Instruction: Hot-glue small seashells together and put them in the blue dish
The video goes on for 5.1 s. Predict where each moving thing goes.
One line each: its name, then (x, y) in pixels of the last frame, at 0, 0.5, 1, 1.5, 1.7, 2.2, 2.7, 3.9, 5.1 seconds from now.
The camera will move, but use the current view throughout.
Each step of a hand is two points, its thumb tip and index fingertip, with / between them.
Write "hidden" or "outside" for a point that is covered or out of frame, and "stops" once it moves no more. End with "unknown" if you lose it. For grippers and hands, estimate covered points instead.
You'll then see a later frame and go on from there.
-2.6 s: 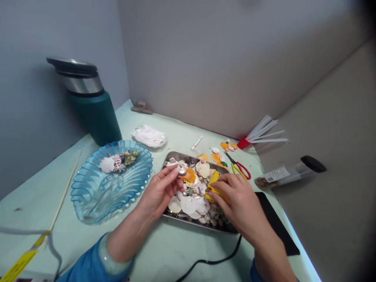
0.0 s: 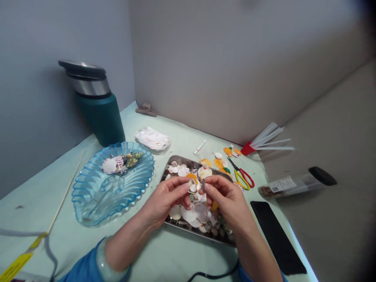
yellow hot glue gun: (215, 204) (215, 204) (215, 204) (215, 204) (215, 204) (215, 204) (217, 199) (223, 197) (220, 198)
small round white seashell: (193, 187) (193, 188) (189, 185) (191, 185) (190, 185) (185, 176) stops
small beige seashell: (201, 190) (200, 182) (200, 232) outside outside (212, 231) hidden hidden hidden
left hand: (191, 185)/(194, 183) (191, 183)/(195, 187) (190, 182)/(191, 189) (188, 184)/(189, 183) (188, 185)/(189, 184) (183, 180)/(182, 173) (185, 182)/(185, 170) (186, 181)/(186, 172) (187, 182)/(185, 174)
right hand: (203, 183)/(203, 186) (207, 187)/(201, 186) (202, 191)/(192, 186) outside outside (215, 251)/(208, 230) (223, 214)/(225, 199) (217, 207)/(212, 200) (213, 209)/(209, 200)

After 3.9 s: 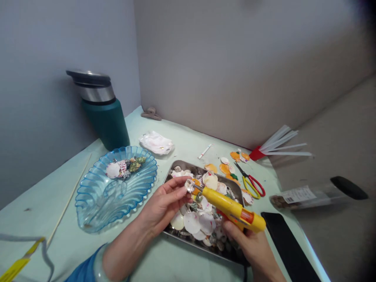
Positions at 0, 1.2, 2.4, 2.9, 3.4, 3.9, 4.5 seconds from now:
right hand: (222, 220)/(218, 211) (218, 221)/(214, 210) (218, 222)/(211, 210) (221, 223)/(216, 226) (215, 222)/(209, 212) (217, 221)/(212, 214) (213, 223)/(212, 214)

